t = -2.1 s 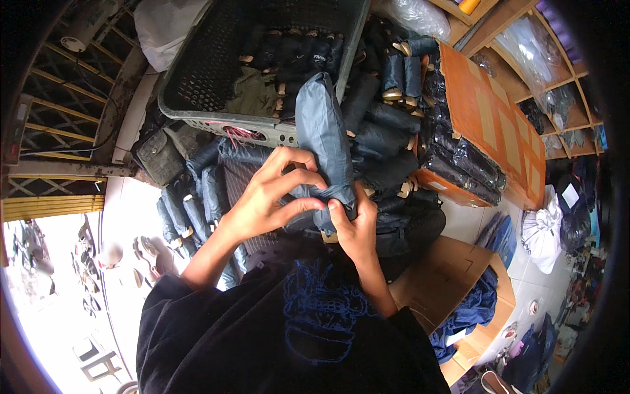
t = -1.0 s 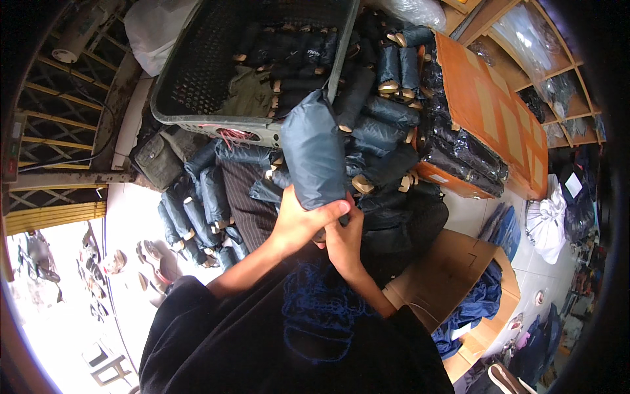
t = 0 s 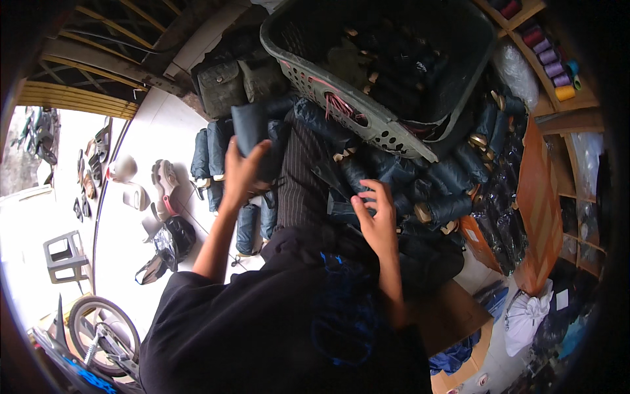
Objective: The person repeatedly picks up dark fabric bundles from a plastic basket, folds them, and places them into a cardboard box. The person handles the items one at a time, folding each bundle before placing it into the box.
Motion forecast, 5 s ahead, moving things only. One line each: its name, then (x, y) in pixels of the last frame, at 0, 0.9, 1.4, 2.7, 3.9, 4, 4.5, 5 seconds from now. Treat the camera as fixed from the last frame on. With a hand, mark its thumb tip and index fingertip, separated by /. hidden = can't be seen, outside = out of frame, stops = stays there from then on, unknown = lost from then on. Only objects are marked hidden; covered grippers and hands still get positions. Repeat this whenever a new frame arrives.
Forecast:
folded navy umbrella with wooden handle: hidden hidden hidden (470, 34) (429, 257) (428, 254) (426, 250) (435, 252)
blue-grey fabric umbrella sleeve: (330, 175) (347, 180) (440, 228) (459, 186) (466, 191) (462, 194) (450, 185) (454, 189)
left hand: (266, 142)/(254, 141) (309, 150)/(314, 142) (342, 123)/(341, 124) (469, 66)/(464, 27) (439, 205)/(444, 198) (431, 206)/(437, 194) (424, 214)/(436, 205) (434, 226)/(443, 217)
right hand: (353, 199)/(361, 183) (368, 207)/(381, 184) (456, 241)/(455, 235) (484, 245)/(470, 225) (439, 251)/(446, 221) (438, 249)/(444, 220) (430, 246)/(439, 224) (426, 252)/(451, 230)

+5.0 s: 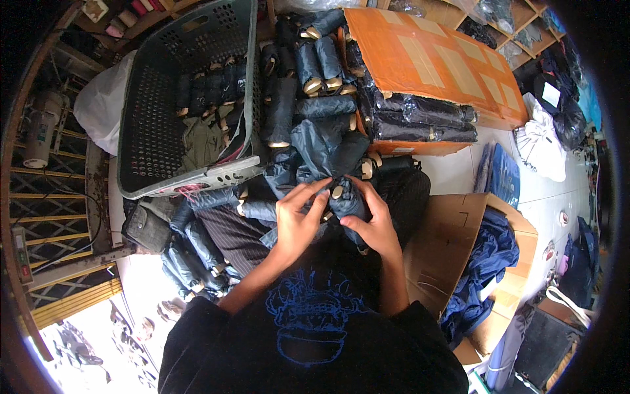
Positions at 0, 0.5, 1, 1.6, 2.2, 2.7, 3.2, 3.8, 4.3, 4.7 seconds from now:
folded navy umbrella with wooden handle: (350, 212) (356, 208) (353, 211) (342, 212) (308, 220) (259, 231) (238, 226) (207, 245) (198, 245) (188, 262)
blue-grey fabric umbrella sleeve: (315, 151) (331, 154) (322, 152) (316, 150) (272, 156) (219, 189) (205, 200) (193, 240) (193, 243) (188, 262)
left hand: (324, 196)/(326, 181) (332, 207)/(332, 193) (327, 205)/(329, 202) (326, 204)/(328, 176) (286, 212)/(299, 178) (250, 230)/(271, 195) (216, 222)/(239, 189) (222, 257)/(219, 219) (224, 247)/(212, 224) (173, 253)/(162, 254)
right hand: (339, 221)/(350, 180) (342, 216)/(355, 187) (330, 214)/(350, 189) (338, 209)/(345, 186) (308, 235)/(313, 209) (262, 247)/(272, 216) (266, 243)/(267, 228) (250, 257)/(257, 226) (237, 255)/(235, 205) (265, 244)/(258, 223)

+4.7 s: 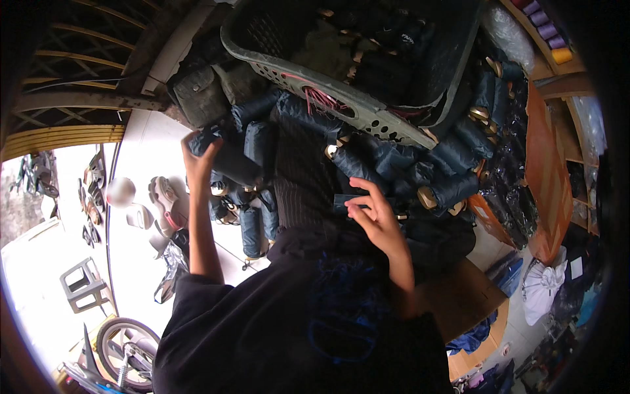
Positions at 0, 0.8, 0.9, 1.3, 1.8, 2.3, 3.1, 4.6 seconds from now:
folded navy umbrella with wooden handle: (226, 160) (246, 139) (246, 139) (246, 139) (246, 139) (246, 139) hidden hidden
blue-grey fabric umbrella sleeve: (226, 160) (246, 139) (246, 139) (246, 139) (246, 139) (246, 139) hidden hidden
folded navy umbrella with wooden handle: hidden hidden hidden hidden (361, 124) (396, 63) (428, 219) (434, 252)
blue-grey fabric umbrella sleeve: (345, 203) (389, 212) (416, 170) (489, 158) (464, 149) (457, 143) (460, 223) (442, 208)
left hand: (219, 142)/(202, 134) (371, 206)/(375, 188) (392, 178)/(391, 169) (449, 126)/(467, 126) (332, 127)/(343, 114) (386, 69)/(373, 60) (427, 222)/(434, 202) (442, 208)/(440, 204)
right hand: (349, 209)/(353, 182) (394, 220)/(403, 205) (428, 204)/(452, 190) (487, 197)/(493, 180) (454, 195)/(461, 161) (464, 194)/(476, 176) (469, 227)/(458, 223) (440, 262)/(443, 220)

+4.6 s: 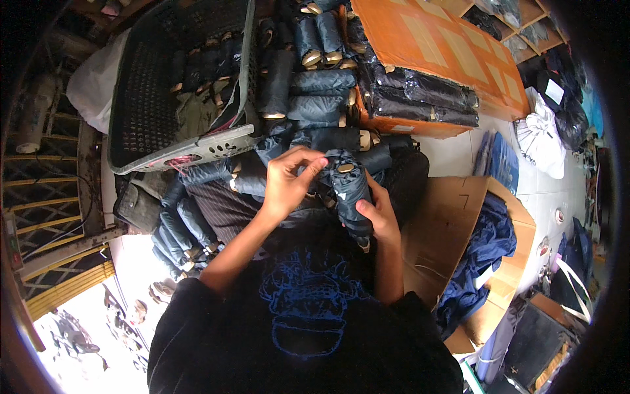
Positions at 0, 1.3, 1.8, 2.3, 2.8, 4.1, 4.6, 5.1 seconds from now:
folded navy umbrella with wooden handle: (352, 202) (358, 198) (357, 198) (341, 205) (347, 198) (330, 194) (327, 191) (317, 198)
blue-grey fabric umbrella sleeve: (333, 161) (300, 150) (325, 140) (350, 146) (335, 143) (305, 124) (295, 124) (284, 134)
left hand: (325, 161)/(322, 160) (340, 198)/(341, 192) (322, 193)/(322, 189) (314, 156)/(317, 143) (315, 173)/(316, 149) (300, 189)/(296, 183) (294, 173)/(302, 156) (274, 170)/(291, 156)
right hand: (355, 207)/(347, 168) (345, 216)/(361, 165) (339, 208)/(358, 170) (329, 206)/(342, 175) (338, 202)/(352, 169) (308, 208)/(337, 170) (307, 200)/(339, 167) (319, 188)/(314, 175)

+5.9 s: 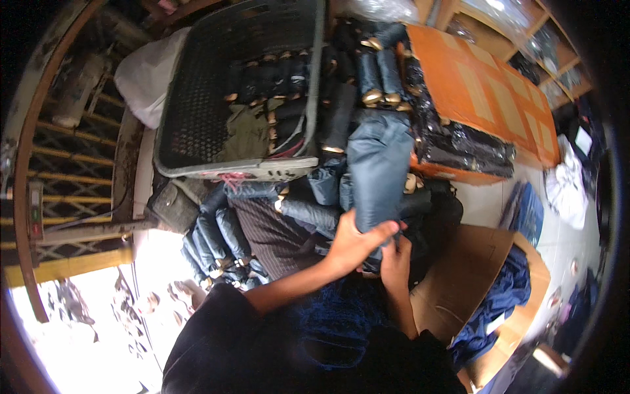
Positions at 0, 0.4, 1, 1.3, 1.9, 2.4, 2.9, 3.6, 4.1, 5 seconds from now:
folded navy umbrella with wooden handle: (376, 217) (382, 195) (321, 209) (291, 214) (213, 231) (228, 229) (241, 227) (241, 227) (241, 227) hidden
blue-grey fabric umbrella sleeve: (379, 172) (386, 173) (315, 195) (286, 208) (213, 231) (228, 229) (241, 227) (241, 227) (241, 227) hidden
dark grey fabric umbrella sleeve: hidden hidden hidden hidden (350, 235) (411, 234) (440, 246) stops
blue-grey fabric umbrella sleeve: hidden hidden hidden hidden (343, 247) (343, 247) (355, 244) (345, 228) (352, 212) (416, 154)
left hand: (393, 223)/(393, 217) (399, 224)/(393, 207) (351, 237)/(351, 208) (341, 246)/(335, 233) (228, 246)/(215, 244) (238, 239)/(219, 227) (344, 250)/(345, 240) (337, 214)/(338, 203) (326, 196)/(321, 192) (299, 103)/(304, 98)
right hand: (381, 234)/(378, 229) (396, 235)/(382, 225) (345, 249)/(346, 235) (319, 244)/(332, 210) (360, 243)/(363, 229) (424, 238)/(434, 237) (406, 233)/(415, 220) (356, 244)/(359, 235) (372, 236)/(374, 230) (427, 182)/(433, 172)

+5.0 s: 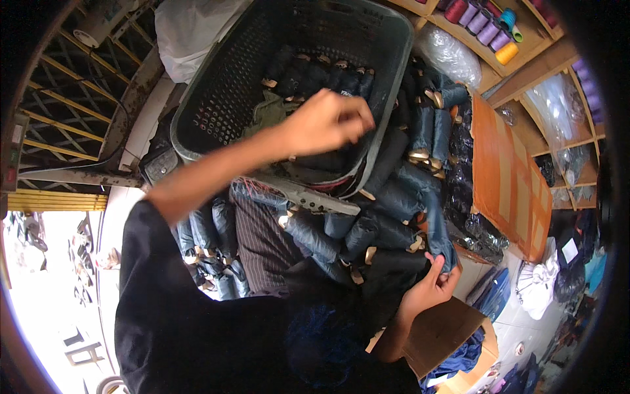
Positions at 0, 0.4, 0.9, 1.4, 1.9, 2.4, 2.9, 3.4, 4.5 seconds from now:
blue-grey fabric umbrella sleeve: (437, 229) (421, 202) (421, 202) (421, 202) (422, 210) (428, 222) (421, 258) (409, 249) (401, 236)
folded navy umbrella with wooden handle: hidden (321, 166) (321, 108) (424, 283) (390, 283) (391, 281) (402, 291) (400, 297) (385, 291)
left hand: (358, 138)/(362, 133) (301, 182)/(304, 163) (304, 118)/(296, 107) (400, 287)/(405, 268) (392, 235)/(411, 220) (406, 240)/(409, 238) (406, 265)/(415, 265) (385, 273)/(399, 272) (377, 272)/(380, 270)
right hand: (436, 256)/(444, 249) (404, 239)/(415, 223) (411, 246)/(423, 233) (451, 286)/(429, 251) (406, 278)/(398, 262) (396, 285)/(406, 259) (394, 300)/(415, 273) (397, 295)/(414, 275) (377, 283)/(401, 271)

